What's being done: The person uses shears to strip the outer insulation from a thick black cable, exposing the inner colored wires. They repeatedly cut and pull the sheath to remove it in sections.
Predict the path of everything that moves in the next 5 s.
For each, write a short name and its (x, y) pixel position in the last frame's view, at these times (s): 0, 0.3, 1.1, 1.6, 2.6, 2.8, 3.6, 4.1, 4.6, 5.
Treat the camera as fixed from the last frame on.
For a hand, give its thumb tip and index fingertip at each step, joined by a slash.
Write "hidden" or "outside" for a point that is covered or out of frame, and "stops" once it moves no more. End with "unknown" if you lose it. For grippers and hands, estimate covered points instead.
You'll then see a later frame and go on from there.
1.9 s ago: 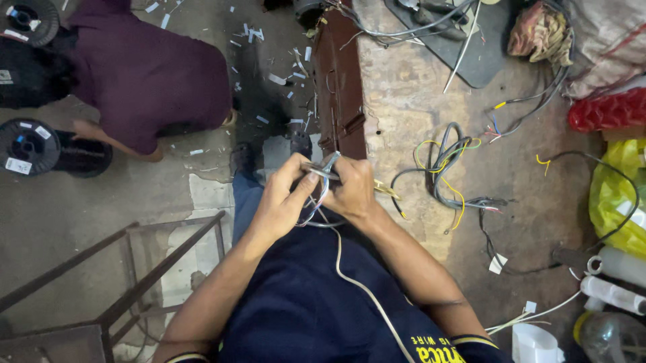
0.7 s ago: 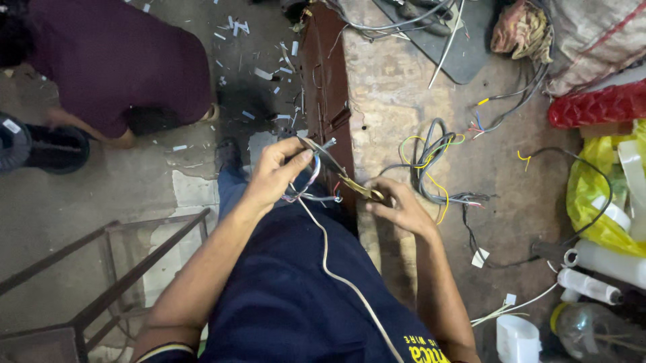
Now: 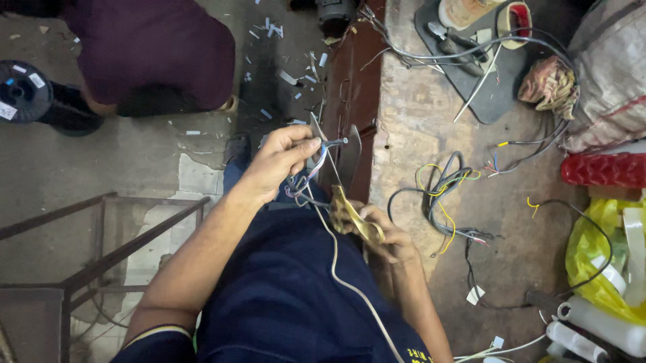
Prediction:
grey multi-core cable with exposed coloured wires: (315, 153) (314, 161) (319, 160) (344, 185) (360, 216) (356, 228) (277, 134) (243, 47) (222, 119) (277, 141)
large brass-handled shears: (339, 190) (335, 194) (340, 196) (358, 196) (402, 231) (427, 218) (412, 163) (457, 166) (432, 241) (425, 239)
left hand: (318, 144)/(324, 147) (317, 148)/(323, 153) (322, 157)/(328, 153) (348, 183)/(347, 188) (370, 220)/(376, 218) (370, 236)/(378, 229) (288, 144)/(299, 134) (181, 23)/(191, 14) (216, 123)/(222, 119) (271, 150)/(277, 138)
right hand: (382, 237)/(359, 218) (347, 242)/(336, 213) (349, 239)/(340, 227) (355, 235)/(370, 200) (385, 272)/(386, 240) (371, 258)/(388, 235) (380, 182)/(392, 174) (423, 179)/(436, 175) (424, 273)/(432, 271) (417, 249)/(438, 235)

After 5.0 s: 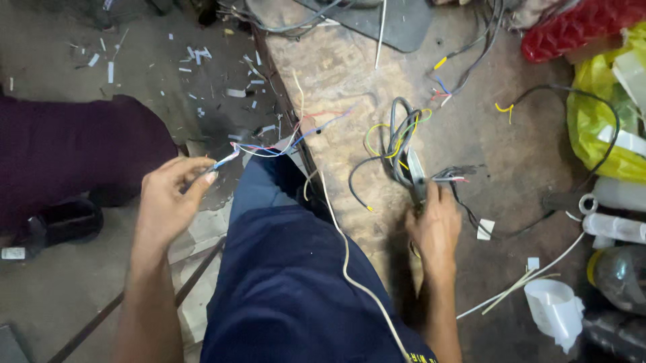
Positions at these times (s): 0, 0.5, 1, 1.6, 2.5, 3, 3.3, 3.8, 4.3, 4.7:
grey multi-core cable with exposed coloured wires: (214, 166) (156, 137) (171, 164) (167, 150) (100, 178) (53, 272) (52, 332) (76, 329) (128, 339) (99, 348)
large brass-handled shears: (420, 194) (402, 192) (257, 177) (263, 210) (279, 241) (311, 285) (307, 258) (305, 260) (305, 261) (300, 263)
left hand: (212, 177)/(212, 164) (144, 148)/(138, 143) (141, 177)/(117, 159) (160, 146)/(166, 132) outside/(83, 187) outside/(83, 264) outside/(127, 314) outside/(134, 313) outside/(178, 318) outside/(153, 313)
right hand: (416, 207)/(430, 184) (376, 190)/(384, 164) (199, 159)/(209, 160) (210, 164)/(213, 177) (234, 236)/(238, 236) (273, 301)/(251, 289) (273, 280)/(283, 283) (275, 282)/(287, 287) (274, 276)/(287, 284) (270, 262)/(281, 262)

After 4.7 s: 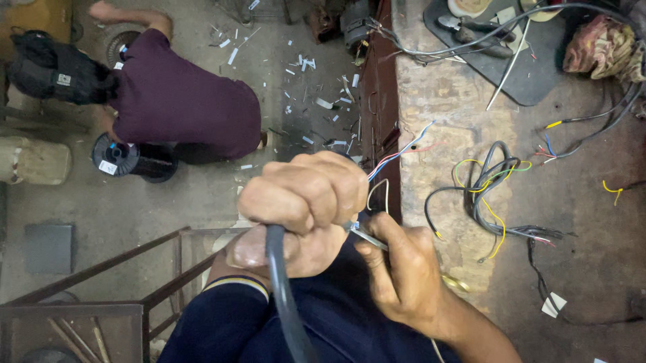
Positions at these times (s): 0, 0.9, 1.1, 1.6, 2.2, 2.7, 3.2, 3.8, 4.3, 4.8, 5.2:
grey multi-core cable with exposed coloured wires: (277, 228) (299, 240) (304, 235) (279, 251) (266, 240) (282, 247) (296, 254) (279, 238) (304, 262) (315, 258) (301, 237)
large brass-handled shears: (389, 250) (398, 251) (399, 250) (384, 250) (394, 255) (392, 252) (392, 249) (383, 250) (392, 255) (398, 269) (391, 256)
left hand: (297, 247)/(297, 227) (277, 273)/(311, 236) (288, 254)/(317, 232) (241, 278)/(303, 244) (229, 265)/(288, 236) (240, 268)/(302, 246) (262, 277)/(311, 252) (241, 250)/(292, 245) (258, 277)/(319, 262) (288, 272)/(324, 258) (253, 239)/(312, 246)
right hand: (361, 239)/(370, 243) (362, 247)/(372, 258) (363, 245)/(369, 250) (357, 244)/(364, 242) (357, 252)/(355, 245) (354, 250)/(365, 265) (353, 248)/(352, 250) (357, 255)/(358, 248) (356, 260)/(351, 253) (360, 267)/(362, 251) (359, 256)/(366, 236)

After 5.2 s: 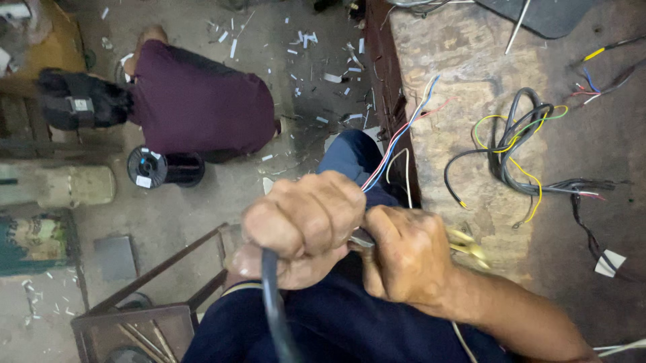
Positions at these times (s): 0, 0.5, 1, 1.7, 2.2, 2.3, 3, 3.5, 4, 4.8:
grey multi-core cable with exposed coloured wires: (271, 252) (226, 193) (253, 207) (276, 252) (288, 276) (290, 284) (318, 269) (320, 249) (288, 263) (332, 277)
large brass-handled shears: (399, 242) (484, 215) (453, 240) (425, 265) (421, 253) (414, 250) (415, 247) (416, 247) (412, 254) (426, 260)
left hand: (212, 267)/(289, 257) (176, 180)/(250, 203) (208, 203)/(281, 221) (227, 260)/(306, 255) (248, 293)/(313, 267) (251, 311)/(311, 277) (288, 297)/(335, 271) (289, 264)/(335, 253) (237, 282)/(312, 269) (303, 303)/(348, 279)
right hand: (366, 245)/(369, 225) (498, 214)/(467, 201) (446, 244)/(444, 240) (396, 259)/(394, 247) (393, 260)/(404, 273) (392, 261)/(402, 277) (386, 254)/(397, 268) (386, 245)/(387, 244) (385, 249)/(389, 236) (394, 264)/(401, 273)

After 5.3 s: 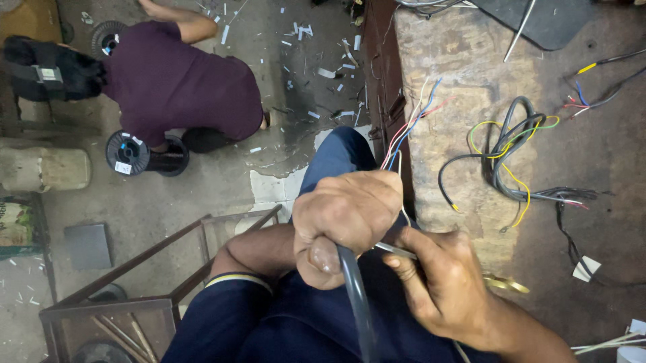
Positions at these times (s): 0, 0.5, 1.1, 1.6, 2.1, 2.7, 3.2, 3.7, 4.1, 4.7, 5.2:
grey multi-core cable with exposed coloured wires: (345, 249) (305, 225) (279, 195) (273, 201) (273, 205) (282, 226) (285, 237) (293, 235) (272, 231) (295, 238) (316, 241)
large brass-handled shears: (422, 259) (411, 247) (407, 254) (422, 251) (429, 255) (424, 254) (420, 249) (412, 251) (404, 258) (416, 259) (414, 259)
left hand: (324, 259)/(359, 254) (271, 233)/(327, 230) (247, 208)/(283, 191) (249, 215)/(290, 196) (240, 219)/(294, 198) (259, 245)/(302, 221) (244, 254)/(304, 234) (253, 251)/(306, 238) (253, 238)/(283, 225) (259, 248)/(316, 236) (286, 268)/(323, 245)
right hand: (388, 252)/(393, 248) (384, 248)/(392, 240) (364, 263)/(375, 258) (396, 251)/(405, 257) (395, 260)/(414, 262) (388, 258)/(407, 257) (384, 256)/(405, 258) (381, 253)/(401, 252) (382, 258)/(387, 249) (386, 264)/(402, 269) (385, 256)/(397, 262)

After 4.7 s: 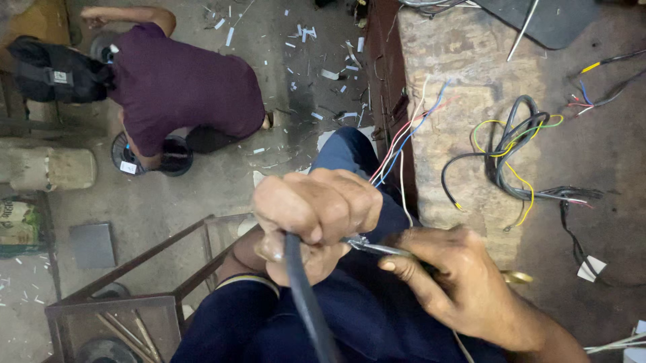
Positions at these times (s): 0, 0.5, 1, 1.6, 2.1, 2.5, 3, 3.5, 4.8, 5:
grey multi-core cable with exposed coloured wires: (293, 236) (314, 239) (300, 212) (301, 193) (338, 167) (330, 165) (314, 145) (357, 145) (351, 158) (364, 162)
large brass-handled shears: (416, 257) (413, 257) (406, 252) (418, 246) (413, 239) (408, 233) (414, 230) (412, 194) (394, 187) (394, 188)
left hand: (257, 246)/(313, 234) (283, 265)/(322, 243) (277, 213)/(290, 199) (313, 196)/(315, 181) (323, 172)/(342, 170) (316, 176)/(334, 171) (300, 163)/(317, 152) (391, 181)/(369, 117) (355, 171)/(344, 149) (344, 154)/(354, 154)
right hand: (386, 263)/(402, 268) (385, 255)/(397, 261) (384, 253)/(391, 243) (386, 249)/(382, 238) (379, 238)/(389, 248) (377, 232)/(385, 218) (380, 242)/(392, 216) (382, 193)/(393, 209) (367, 183)/(364, 173) (361, 184)/(360, 172)

